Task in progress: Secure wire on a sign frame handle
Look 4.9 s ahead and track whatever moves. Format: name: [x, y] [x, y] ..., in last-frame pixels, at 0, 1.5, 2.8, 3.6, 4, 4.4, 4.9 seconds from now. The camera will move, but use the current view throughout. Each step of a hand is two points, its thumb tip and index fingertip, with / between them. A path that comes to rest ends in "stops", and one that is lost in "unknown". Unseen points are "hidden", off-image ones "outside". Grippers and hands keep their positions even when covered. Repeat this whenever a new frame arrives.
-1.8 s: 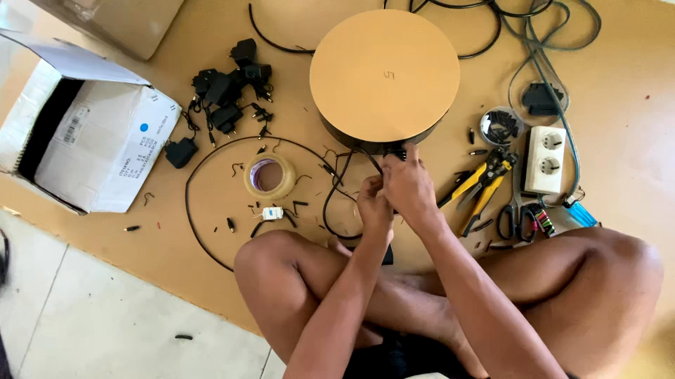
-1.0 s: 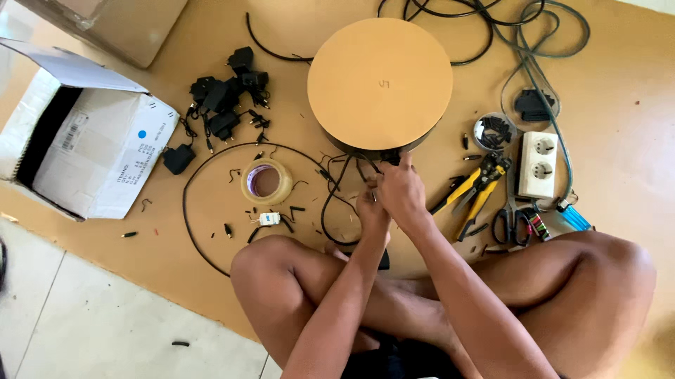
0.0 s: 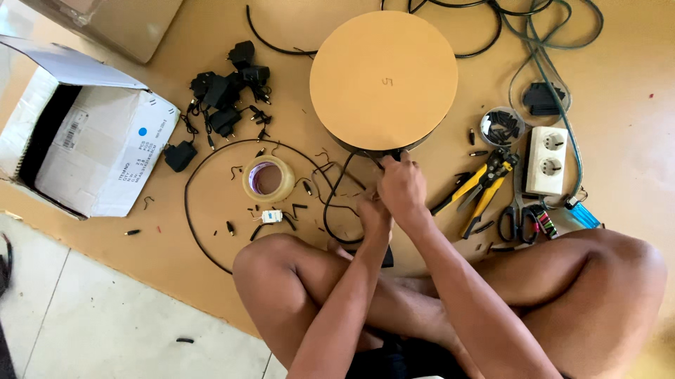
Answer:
black power cable: [327, 205] [345, 136] [359, 117] [356, 194] [431, 303] [474, 330] [466, 330]
left hand: [385, 186]/[388, 193] [400, 169]/[407, 180] [404, 173]/[405, 186] [402, 182]/[401, 183] [401, 174]/[403, 191] [409, 171]/[409, 190] [400, 172]/[401, 195]
right hand: [380, 175]/[383, 169] [412, 164]/[413, 163] [417, 165]/[420, 163] [434, 161]/[425, 172] [463, 205]/[459, 181] [476, 234]/[476, 200] [424, 182]/[415, 165]

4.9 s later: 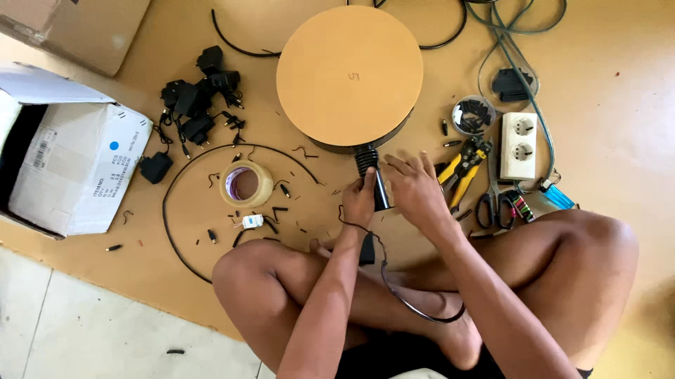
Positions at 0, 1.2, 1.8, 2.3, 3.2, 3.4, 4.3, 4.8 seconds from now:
black power cable: [443, 320] [432, 286] [414, 290] [410, 292] [409, 279] [409, 280] [403, 274] [387, 261]
left hand: [373, 169]/[377, 191] [374, 160]/[389, 165] [367, 169]/[386, 160] [371, 174]/[387, 163] [375, 171]/[386, 170] [374, 170]/[383, 173] stops
right hand: [396, 178]/[386, 161] [399, 163]/[395, 157] [390, 176]/[394, 185] [377, 184]/[379, 181] [413, 175]/[395, 173] [412, 189]/[391, 193] [398, 199]/[398, 188] [394, 201]/[394, 193]

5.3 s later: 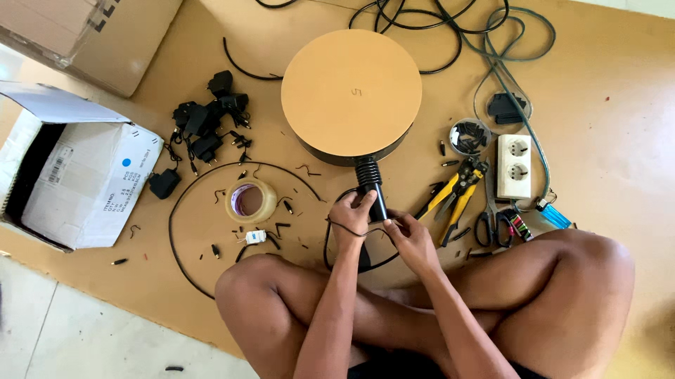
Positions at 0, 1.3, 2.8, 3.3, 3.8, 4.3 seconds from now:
black power cable: [329, 258] [314, 247] [317, 251] [332, 243] [342, 228] [354, 234]
black power adapter: [364, 259] hidden hidden [343, 250] [340, 239] [336, 237]

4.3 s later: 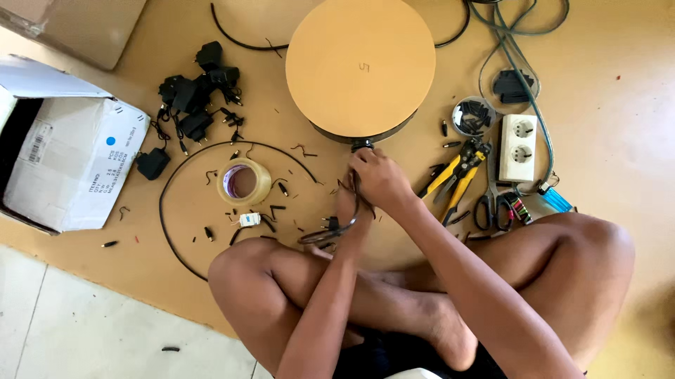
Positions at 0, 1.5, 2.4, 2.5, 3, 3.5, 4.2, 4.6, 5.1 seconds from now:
black power cable: [351, 218] [334, 184] [446, 155] [445, 156] [442, 161] [436, 178] [435, 188] [432, 190] [423, 194]
black power adapter: [332, 224] [319, 197] [335, 198] [337, 195] [343, 194] [335, 160] [351, 159] [353, 150] [355, 163]
left hand: [365, 186]/[359, 184] [343, 185]/[320, 154] [325, 201]/[317, 185] [330, 195]/[322, 184] [338, 188]/[323, 175] [320, 165]/[324, 155] [358, 169]/[350, 155] [353, 165]/[351, 166] [340, 166]/[343, 167]
right hand: [361, 174]/[349, 164] [364, 167]/[365, 165] [365, 165]/[366, 166] [365, 165]/[365, 165] [361, 169]/[363, 169] [357, 174]/[361, 176] stops

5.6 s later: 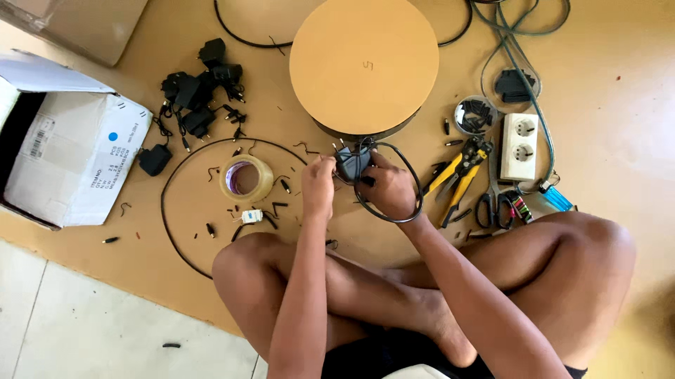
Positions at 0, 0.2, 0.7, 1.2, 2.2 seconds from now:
black power cable: [420, 200] [419, 199] [425, 195] [430, 193] [439, 195]
black power adapter: [353, 162] [354, 164] [355, 164] [355, 168] [346, 151]
left hand: [332, 162]/[334, 168] [342, 159]/[342, 166] [337, 161]/[339, 153] [356, 148]/[360, 145] [375, 147]/[379, 157]
right hand: [361, 183]/[364, 177] [358, 185]/[361, 178] [358, 182]/[363, 178] [351, 181]/[364, 178] [380, 167]/[377, 151]

